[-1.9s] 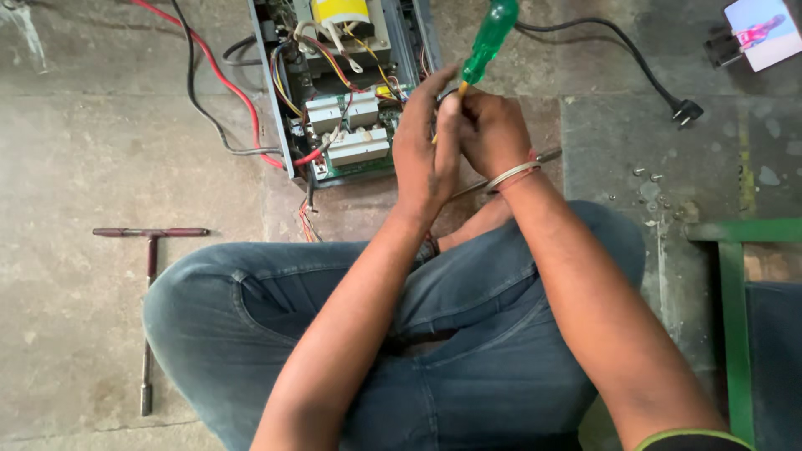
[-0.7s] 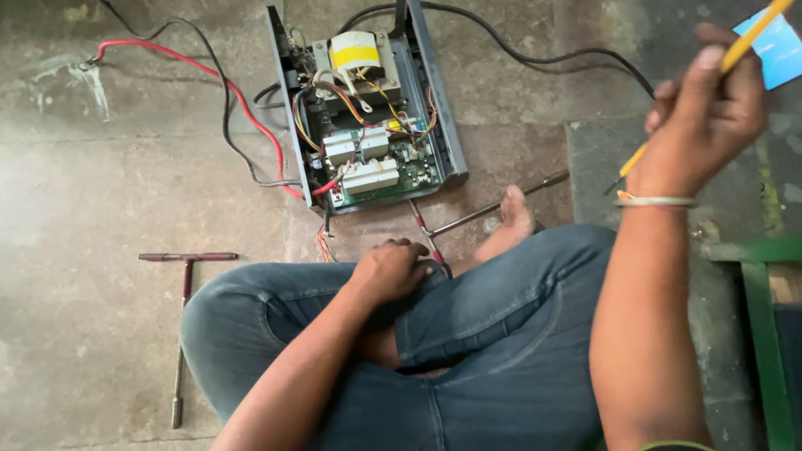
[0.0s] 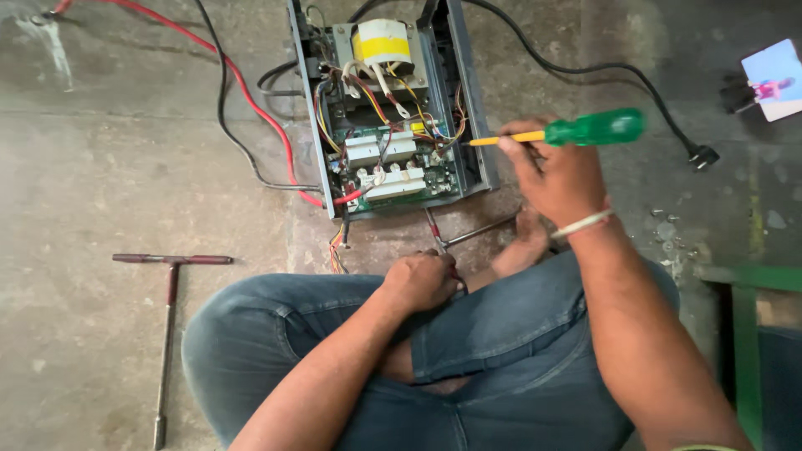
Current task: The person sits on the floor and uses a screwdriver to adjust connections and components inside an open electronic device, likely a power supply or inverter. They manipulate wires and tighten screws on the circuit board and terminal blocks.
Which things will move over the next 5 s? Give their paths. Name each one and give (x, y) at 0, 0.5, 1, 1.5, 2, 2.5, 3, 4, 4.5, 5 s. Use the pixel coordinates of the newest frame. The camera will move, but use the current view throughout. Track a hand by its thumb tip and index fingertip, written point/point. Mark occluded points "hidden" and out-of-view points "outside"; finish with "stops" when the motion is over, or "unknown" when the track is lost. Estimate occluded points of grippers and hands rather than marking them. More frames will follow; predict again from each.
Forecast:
green-handled screwdriver with yellow shaft: (549, 134) (500, 137) (514, 137) (504, 138) (511, 142) (504, 143) (506, 142) (512, 147) (537, 172) (382, 324)
left hand: (457, 284)/(448, 271) (460, 283)/(447, 266) (454, 277)/(447, 263) (457, 282)/(446, 262) (458, 280)/(445, 258) (458, 280)/(447, 258) (456, 278)/(446, 257) (455, 273)/(444, 254) (409, 196)/(427, 201) (459, 165)/(479, 173)
right hand: (503, 141)/(505, 132) (479, 141)/(479, 129) (490, 140)/(494, 129) (485, 141)/(486, 132) (491, 145)/(491, 138) (487, 144)/(487, 133) (489, 145)/(489, 135) (492, 150)/(492, 142) (482, 175)/(492, 167) (177, 239)/(184, 209)

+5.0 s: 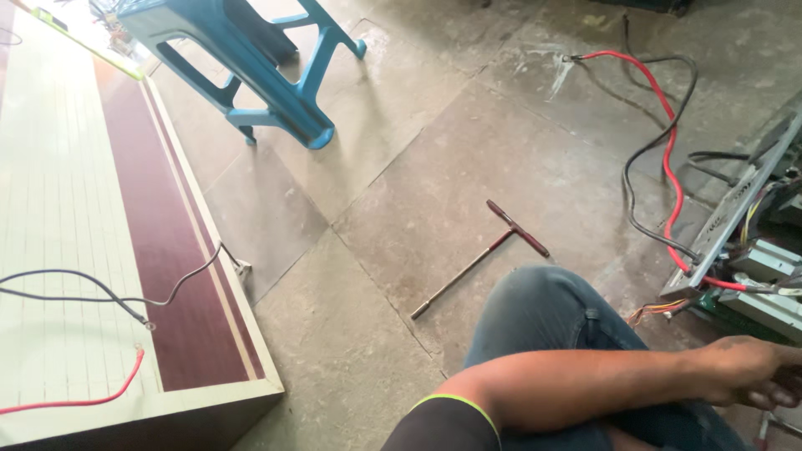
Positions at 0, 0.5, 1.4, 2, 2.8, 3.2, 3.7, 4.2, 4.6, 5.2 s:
green-handled screwdriver with yellow shaft: (792, 372) outside outside outside outside outside outside outside outside outside
left hand: outside (690, 379)/(669, 373) (660, 433)/(671, 405) (641, 401)/(645, 352) (677, 330)/(663, 320) (684, 339)/(673, 324) (682, 338)/(678, 321) (685, 339)/(676, 327) (684, 348)/(680, 323) (685, 348)/(679, 329)
right hand: (690, 202)/(705, 191) outside outside outside outside outside outside outside outside outside

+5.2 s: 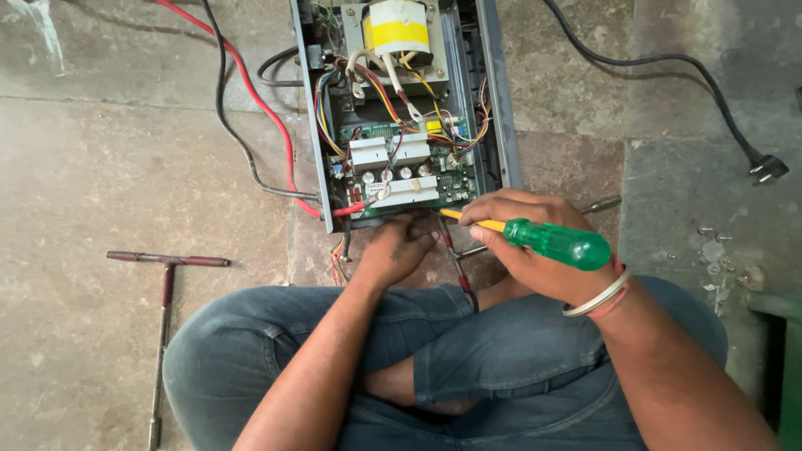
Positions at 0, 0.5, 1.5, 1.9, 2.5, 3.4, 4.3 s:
green-handled screwdriver with yellow shaft: (508, 228) (521, 226) (537, 104) (517, 70) (562, 36) (513, 68) (506, 72)
open grey metal inverter with cables: (401, 103) (401, 103) (401, 103) (394, 96) (391, 90) (383, 110) (390, 116)
left hand: (433, 238)/(422, 216) (422, 233)/(426, 230) (283, 45)/(264, 30) (282, 10)/(325, 22) (276, 47)/(275, 7) (290, 56)/(303, 35) (304, 55)/(314, 59)
right hand: (475, 231)/(466, 219) (484, 238)/(478, 225) (520, 114)/(518, 122) (500, 78)/(492, 77) (547, 51)/(537, 43) (499, 69)/(493, 55) (495, 77)/(487, 67)

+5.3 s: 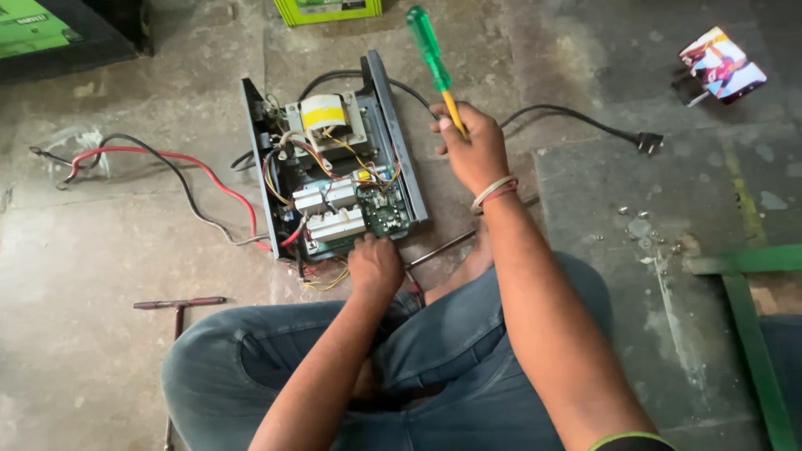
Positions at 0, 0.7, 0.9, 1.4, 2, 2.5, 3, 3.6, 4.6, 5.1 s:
green-handled screwdriver with yellow shaft: (452, 110) (462, 108) (475, 102) (452, 124) (448, 119) (441, 127) (414, 127) (431, 134) (431, 141) (400, 90)
left hand: (389, 253)/(386, 252) (389, 252)/(383, 255) (381, 258)/(379, 252) (396, 267)/(403, 260) (370, 254)/(378, 246) (365, 251)/(374, 244) (337, 248)/(343, 235) (322, 241)/(329, 237) (303, 165)/(300, 156) (287, 171)/(289, 163)
right hand: (444, 119)/(434, 109) (451, 115)/(441, 106) (460, 103)/(446, 99) (450, 110)/(426, 105) (448, 111)/(424, 103) (439, 120)/(415, 111) (383, 156)/(372, 154) (364, 183)/(352, 186) (361, 156)/(352, 156) (346, 130)/(341, 132)

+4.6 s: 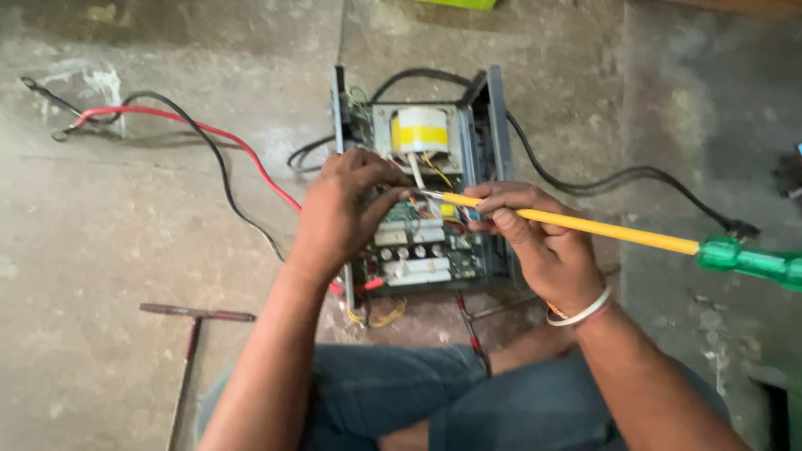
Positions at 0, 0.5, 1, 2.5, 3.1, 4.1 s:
green-handled screwdriver with yellow shaft: (627, 234) (605, 151) (572, 157) (528, 277) (578, 232) (529, 168)
left hand: (403, 194)/(400, 179) (379, 196)/(381, 183) (373, 206)/(373, 197) (378, 257)/(378, 263) (392, 253)/(402, 253) (371, 246)/(349, 249)
right hand: (501, 213)/(485, 207) (487, 171)/(473, 167) (436, 195)/(429, 183) (459, 268)/(454, 249) (476, 237)/(473, 228) (505, 214)/(494, 215)

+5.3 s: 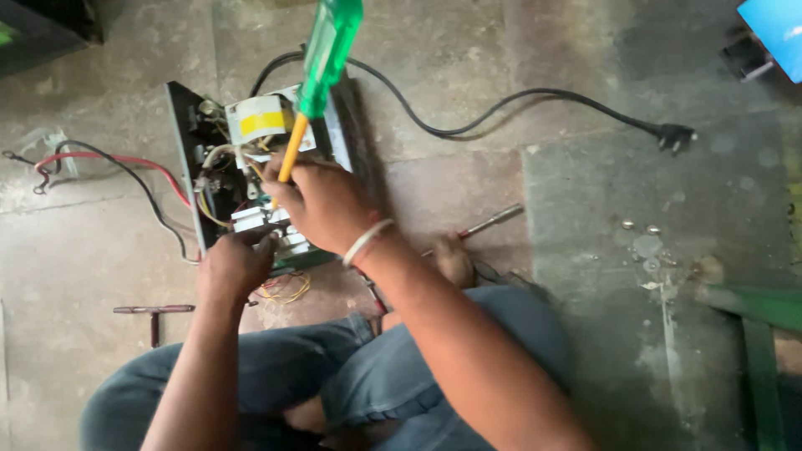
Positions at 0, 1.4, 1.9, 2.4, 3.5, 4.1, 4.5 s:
green-handled screwdriver with yellow shaft: (297, 135) (328, 229) (313, 237) (298, 232) (292, 214) (288, 225) (289, 233)
left hand: (274, 237)/(269, 234) (315, 291)/(313, 276) (327, 288)/(325, 278) (336, 292)/(332, 279) (293, 288)/(298, 268) stops
right hand: (266, 183)/(270, 181) (321, 233)/(319, 223) (303, 241)/(302, 230) (297, 235)/(294, 226) (292, 219)/(290, 209) (282, 234)/(278, 220) (286, 238)/(284, 224)

